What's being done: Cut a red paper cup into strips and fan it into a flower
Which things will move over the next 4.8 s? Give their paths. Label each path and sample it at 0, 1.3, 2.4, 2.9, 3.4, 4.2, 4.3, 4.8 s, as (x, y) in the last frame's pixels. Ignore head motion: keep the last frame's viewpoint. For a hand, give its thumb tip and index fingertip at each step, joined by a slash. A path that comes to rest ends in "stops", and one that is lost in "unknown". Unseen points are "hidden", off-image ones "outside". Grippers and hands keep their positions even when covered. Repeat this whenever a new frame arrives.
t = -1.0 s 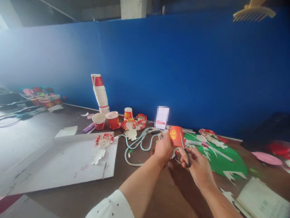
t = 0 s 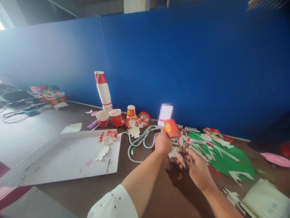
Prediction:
red paper cup with cut strips: (172, 129) (172, 129) (178, 133) (179, 133) (181, 134) (173, 130) (172, 129) (167, 127)
black-handled scissors: (181, 153) (183, 153) (187, 152) (187, 152) (190, 151) (181, 156) (180, 156) (179, 158)
left hand: (166, 137)/(166, 130) (166, 138)/(165, 129) (175, 141)/(170, 129) (176, 142)/(171, 129) (176, 142)/(172, 129) (167, 138)/(166, 127) (166, 137)/(165, 128) (162, 135)/(162, 128)
right hand: (176, 156)/(178, 151) (177, 154)/(179, 153) (180, 152)/(183, 151) (181, 152)/(184, 151) (184, 150)/(186, 151) (175, 158)/(177, 153) (175, 158)/(177, 155) (174, 160)/(176, 157)

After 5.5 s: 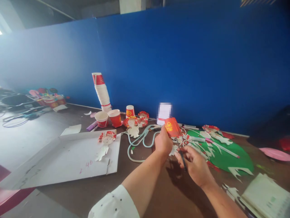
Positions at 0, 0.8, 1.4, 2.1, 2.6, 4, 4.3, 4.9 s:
red paper cup with cut strips: (172, 127) (174, 128) (174, 128) (175, 128) (176, 129) (181, 133) stops
black-handled scissors: (181, 153) (181, 152) (182, 152) (182, 152) (182, 151) (188, 148) stops
left hand: (167, 136)/(165, 126) (169, 138)/(167, 126) (169, 137)/(167, 126) (169, 137)/(168, 126) (172, 138)/(169, 128) (181, 142)/(172, 128) (181, 143)/(173, 129) (176, 140)/(172, 127)
right hand: (175, 156)/(178, 152) (176, 154)/(178, 150) (176, 155)/(178, 150) (176, 154)/(179, 151) (177, 152)/(179, 150) (181, 147)/(183, 147) stops

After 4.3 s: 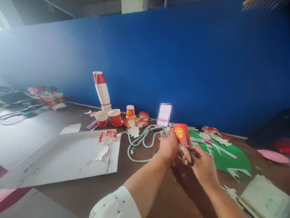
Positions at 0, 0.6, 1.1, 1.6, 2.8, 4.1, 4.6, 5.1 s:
red paper cup with cut strips: (182, 134) (181, 133) (173, 128) (174, 128) (176, 129) (182, 134) (182, 134) (178, 131)
black-handled scissors: (188, 148) (188, 148) (180, 153) (180, 153) (181, 152) (188, 149) (189, 148) (185, 149)
left hand: (181, 143)/(173, 129) (176, 141)/(172, 127) (169, 137)/(167, 126) (169, 137)/(166, 126) (172, 139)/(167, 126) (179, 143)/(172, 127) (178, 142)/(172, 127) (175, 140)/(172, 128)
right hand: (182, 147)/(183, 149) (182, 148)/(184, 148) (174, 155)/(176, 150) (174, 155)/(175, 150) (176, 152)/(178, 151) (182, 147)/(183, 149) (183, 147)/(185, 150) (179, 149)/(180, 147)

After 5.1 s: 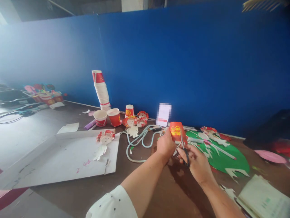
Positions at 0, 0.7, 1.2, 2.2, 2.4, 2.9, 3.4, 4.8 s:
red paper cup with cut strips: (177, 131) (166, 126) (170, 127) (173, 128) (174, 128) (179, 133) (182, 135) (171, 129)
black-handled scissors: (184, 149) (176, 155) (178, 155) (180, 154) (179, 153) (183, 150) (185, 150) (178, 153)
left hand: (174, 140)/(171, 128) (163, 135)/(163, 128) (166, 136)/(165, 127) (169, 137)/(167, 127) (169, 137)/(167, 127) (178, 141)/(173, 131) (181, 143)/(174, 132) (167, 136)/(166, 128)
right hand: (178, 149)/(179, 148) (171, 157)/(172, 154) (172, 157)/(173, 152) (175, 154)/(176, 153) (175, 154)/(176, 154) (177, 151)/(179, 151) (179, 149)/(181, 149) (173, 155)/(174, 152)

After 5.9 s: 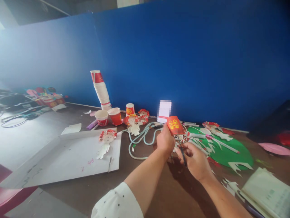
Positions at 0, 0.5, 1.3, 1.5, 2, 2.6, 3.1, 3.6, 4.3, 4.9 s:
red paper cup with cut strips: (175, 125) (175, 125) (182, 129) (181, 129) (182, 130) (183, 130) (177, 127) (171, 124) (176, 126) (176, 125)
black-handled scissors: (182, 150) (183, 148) (186, 145) (186, 144) (190, 144) (191, 143) (185, 147) (179, 151) (182, 150) (183, 149)
left hand: (170, 134)/(167, 123) (170, 134)/(167, 123) (180, 139)/(172, 124) (180, 139)/(172, 125) (181, 139)/(173, 124) (180, 138)/(173, 123) (171, 135)/(169, 123) (166, 132)/(165, 124) (170, 134)/(167, 123) (171, 134)/(168, 123)
right hand: (175, 150)/(178, 150) (176, 149)/(178, 148) (180, 146)/(182, 147) (179, 146)/(182, 146) (182, 144)/(185, 146) (185, 141)/(187, 145) (178, 148)/(180, 146) (175, 154)/(176, 151) (175, 150)/(179, 150) (177, 149)/(180, 149)

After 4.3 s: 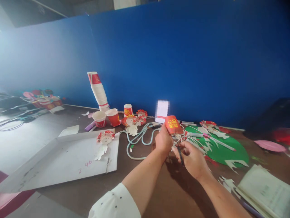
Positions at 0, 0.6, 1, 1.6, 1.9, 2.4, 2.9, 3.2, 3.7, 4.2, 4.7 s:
red paper cup with cut strips: (173, 125) (173, 125) (173, 125) (173, 125) (176, 126) (178, 128) (179, 128) (181, 129) (181, 129) (177, 127) (170, 124)
black-handled scissors: (179, 150) (180, 149) (181, 148) (181, 148) (183, 145) (183, 144) (183, 144) (186, 143) (187, 143) (184, 144) (179, 151)
left hand: (168, 134)/(165, 123) (169, 133)/(165, 123) (168, 134)/(166, 124) (167, 135)/(164, 123) (172, 136)/(166, 122) (176, 138)/(169, 122) (177, 138)/(169, 123) (179, 139)/(171, 123) (181, 138)/(171, 123) (172, 135)/(168, 123) (166, 133)/(163, 123)
right hand: (172, 150)/(176, 149) (174, 149)/(177, 148) (174, 148)/(177, 148) (173, 148)/(177, 148) (175, 146)/(179, 146) (177, 145)/(181, 146) (176, 146)/(179, 146) (178, 144)/(181, 145) (180, 144)/(183, 145) (177, 145)/(179, 144) (173, 152)/(175, 150)

